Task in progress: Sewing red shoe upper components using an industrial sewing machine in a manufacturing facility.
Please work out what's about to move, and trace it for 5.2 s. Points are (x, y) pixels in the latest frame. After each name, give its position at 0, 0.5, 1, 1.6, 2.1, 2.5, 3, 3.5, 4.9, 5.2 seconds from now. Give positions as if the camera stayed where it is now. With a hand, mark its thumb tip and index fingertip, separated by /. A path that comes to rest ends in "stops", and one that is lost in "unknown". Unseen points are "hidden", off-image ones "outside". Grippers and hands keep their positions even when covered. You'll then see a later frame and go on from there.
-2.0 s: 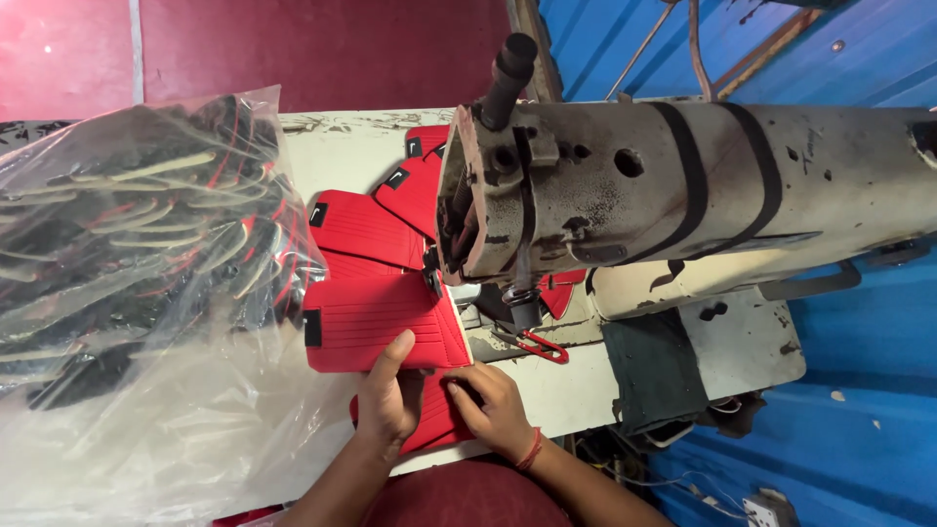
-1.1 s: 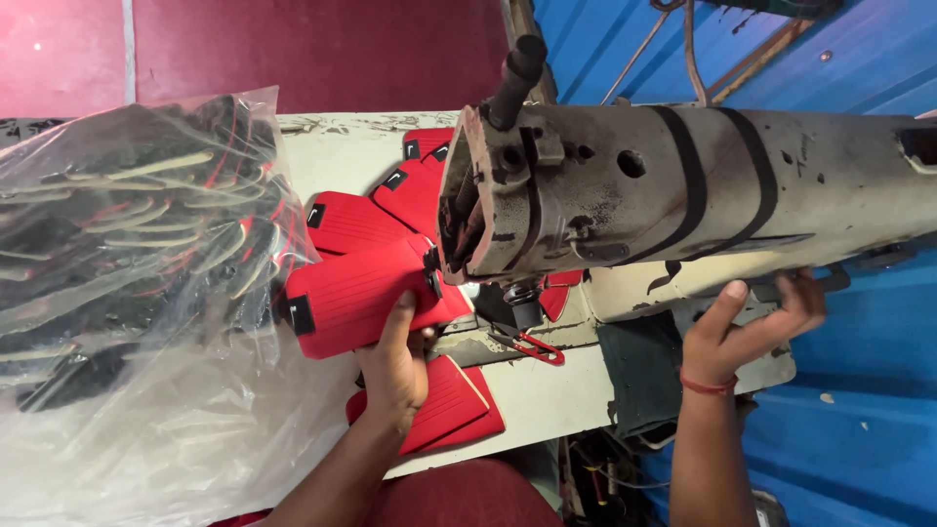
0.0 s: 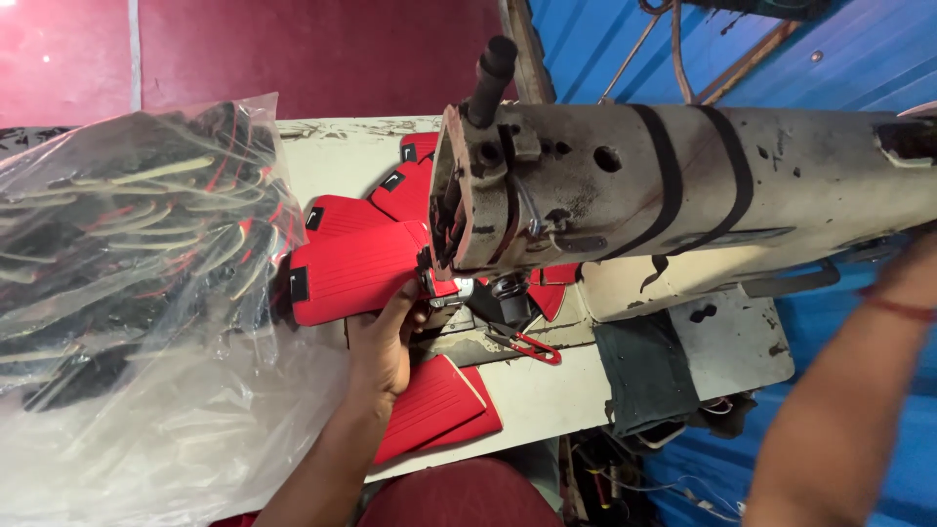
red ribbed shoe tongue: (363, 272) (340, 202) (352, 239) (352, 239) (352, 239) (352, 239) (352, 239) (352, 239) (381, 207) (379, 202)
red ribbed shoe tongue: (430, 403) (430, 403) (430, 403) (421, 404) (350, 360) (351, 290) (343, 284) (346, 274) (349, 258) (349, 258)
left hand: (409, 288)/(404, 279) (370, 225)/(354, 204) (389, 320)/(369, 298) (473, 480)/(465, 457) (408, 363)/(417, 353) (392, 302)/(397, 289) (396, 305)/(400, 294) (396, 283)/(404, 279) (406, 226)/(410, 200) (385, 239)/(397, 225)

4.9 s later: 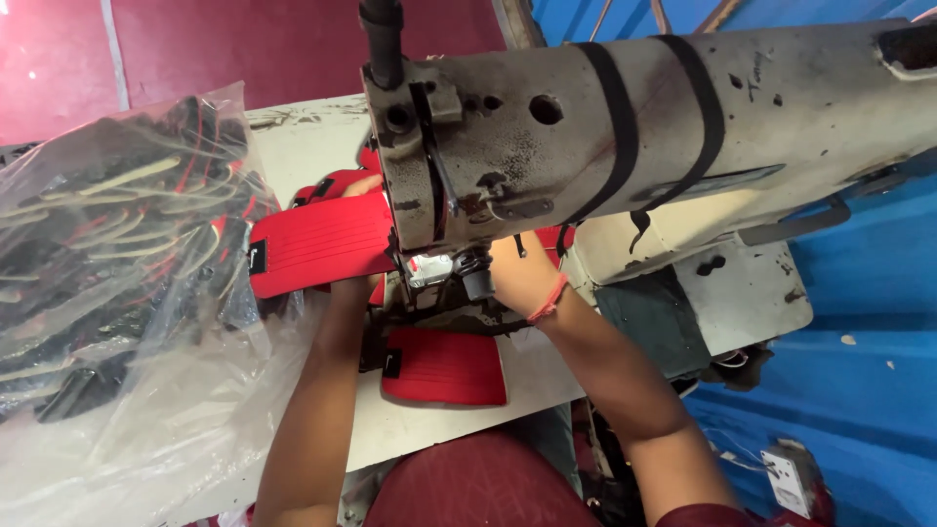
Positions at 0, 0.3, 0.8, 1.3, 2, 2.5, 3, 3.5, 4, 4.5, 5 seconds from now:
red ribbed shoe tongue: (337, 186) (345, 183) (349, 183) (343, 174) (302, 207) stops
red ribbed shoe tongue: (325, 244) (325, 244) (325, 244) (325, 244) (336, 252) (324, 273) (342, 358) (396, 363) (399, 362) (403, 348) (480, 318)
red-handled thread snips: hidden hidden hidden (513, 288) (509, 330) stops
left hand: (378, 204)/(381, 178) (366, 221)/(376, 206) (394, 221)/(400, 207) (417, 266)/(415, 253) (300, 295)/(313, 267) (287, 306)/(278, 281) (313, 450)/(329, 385) (359, 343)/(342, 301) (365, 331)/(352, 306) (340, 313)/(347, 294) (415, 328)/(415, 309)
right hand: (494, 255)/(478, 229) (501, 257)/(492, 240) (493, 250)/(493, 239) (505, 293)/(500, 266) (508, 341)/(512, 309) (436, 375)/(431, 351) (404, 410)/(378, 354) (438, 398)/(435, 340) (443, 408)/(444, 345) (443, 387)/(440, 327) (529, 317)/(535, 271)

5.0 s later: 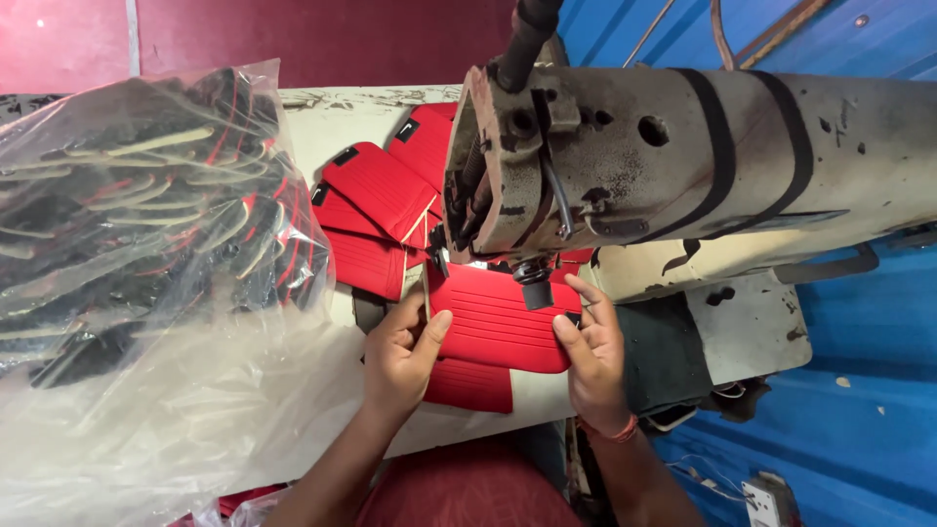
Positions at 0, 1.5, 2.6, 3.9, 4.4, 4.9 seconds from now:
red ribbed shoe tongue: (502, 318) (507, 303) (483, 269) (397, 232) (389, 229) (368, 287)
left hand: (445, 319)/(446, 301) (437, 311)/(435, 284) (418, 242)/(411, 211) (402, 283)/(386, 257) (399, 283)/(386, 262) (395, 316)/(385, 274)
right hand: (559, 322)/(567, 277) (562, 313)/(586, 261) (547, 258)/(545, 234) (459, 363)/(456, 332) (454, 372)/(452, 348) (450, 376)/(451, 365)

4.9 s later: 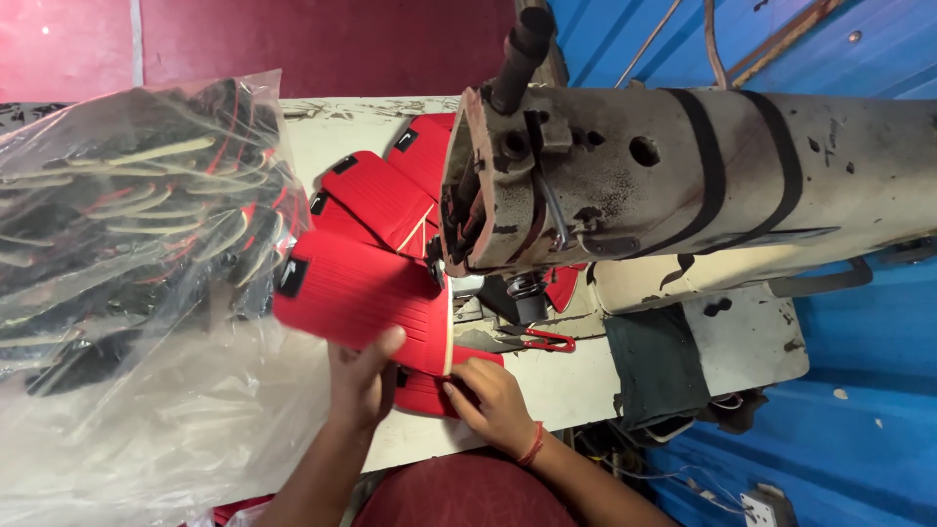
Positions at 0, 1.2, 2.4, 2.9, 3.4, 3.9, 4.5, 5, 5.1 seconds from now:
red ribbed shoe tongue: (366, 299) (367, 253) (352, 262) (354, 335) (507, 324) (511, 328) (505, 307) (497, 291) (493, 290)
left hand: (392, 329)/(382, 286) (396, 272)/(380, 246) (352, 281)/(350, 254) (354, 418)/(315, 341) (434, 336)/(427, 308) (433, 330)/(433, 307) (431, 298)/(413, 281) (420, 272)/(402, 254) (418, 269)/(400, 254)
right hand: (447, 387)/(448, 376) (448, 386)/(443, 373) (447, 387)/(442, 375) (486, 400)/(471, 371) (565, 342)/(574, 296) (561, 350)/(588, 300) (560, 307)/(572, 262) (554, 288)/(561, 253) (553, 287)/(558, 262)

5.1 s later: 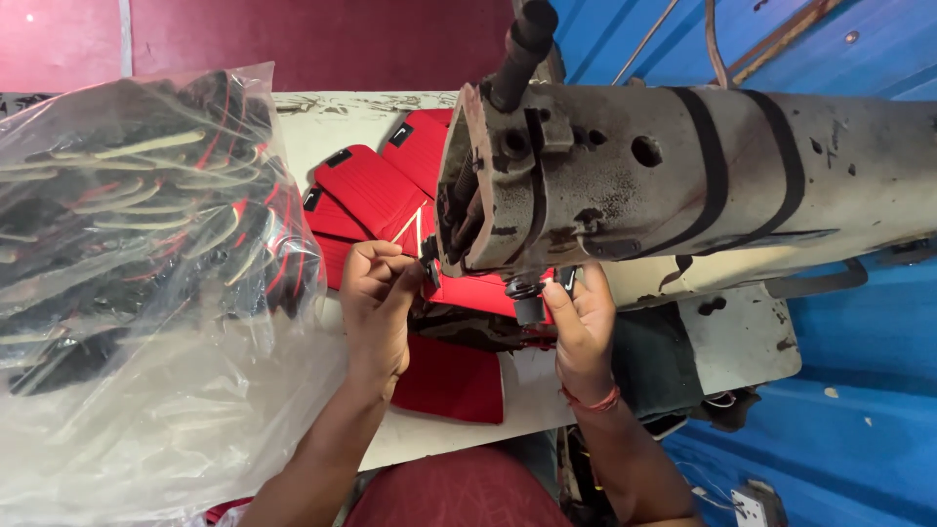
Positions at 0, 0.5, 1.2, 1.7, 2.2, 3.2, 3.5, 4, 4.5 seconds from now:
red ribbed shoe tongue: (492, 290) (476, 272) (391, 239) (388, 241) (395, 256) (369, 308) (371, 312) (371, 295) (366, 276)
left hand: (416, 268)/(398, 253) (413, 247)/(394, 237) (404, 289)/(401, 272) (405, 291)/(388, 275) (350, 268)/(380, 249) (377, 330)/(366, 302) (386, 332)/(369, 300) (387, 313)/(367, 287) (381, 291)/(365, 268)
right hand: (551, 286)/(557, 261) (548, 251)/(552, 251) (508, 319)/(509, 292) (451, 377)/(446, 358) (449, 381)/(444, 364) (451, 359)/(455, 319) (460, 352)/(460, 315) (466, 352)/(467, 301) (702, 301)/(740, 286)

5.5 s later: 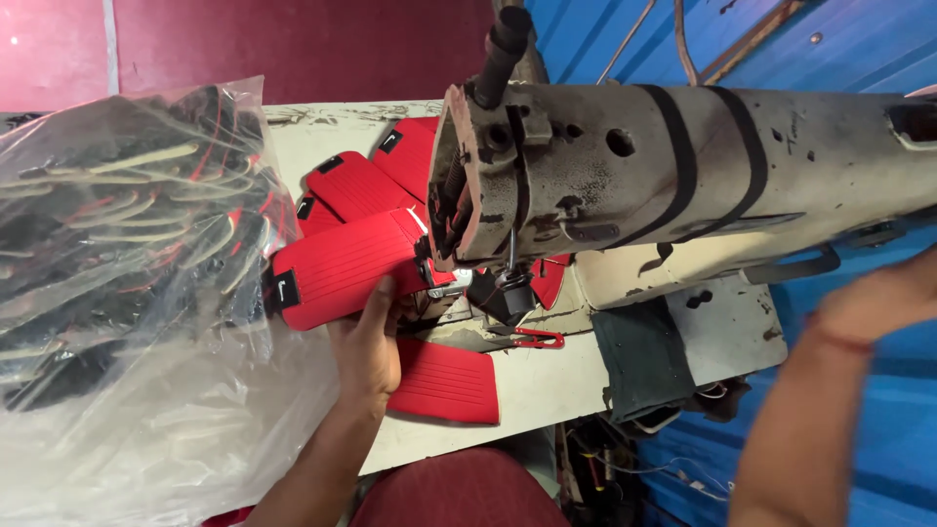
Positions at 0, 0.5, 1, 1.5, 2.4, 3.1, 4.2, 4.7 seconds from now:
red ribbed shoe tongue: (356, 268) (362, 228) (376, 203) (376, 202) (376, 202) (376, 202) (407, 184) (416, 170)
red ribbed shoe tongue: (444, 382) (444, 382) (444, 382) (436, 375) (346, 326) (351, 259) (336, 252) (336, 252)
left hand: (383, 282)/(363, 261) (401, 258)/(397, 243) (369, 237)/(365, 248) (473, 467)/(468, 446) (387, 332)/(396, 328) (381, 273)/(390, 269) (405, 248)/(401, 225) (408, 212)/(424, 209)
right hand: (911, 242)/(915, 222) outside/(931, 193) outside (455, 415)/(441, 354) (456, 387)/(463, 347) (495, 361)/(509, 328) (533, 273)/(526, 261) (525, 267)/(518, 253)

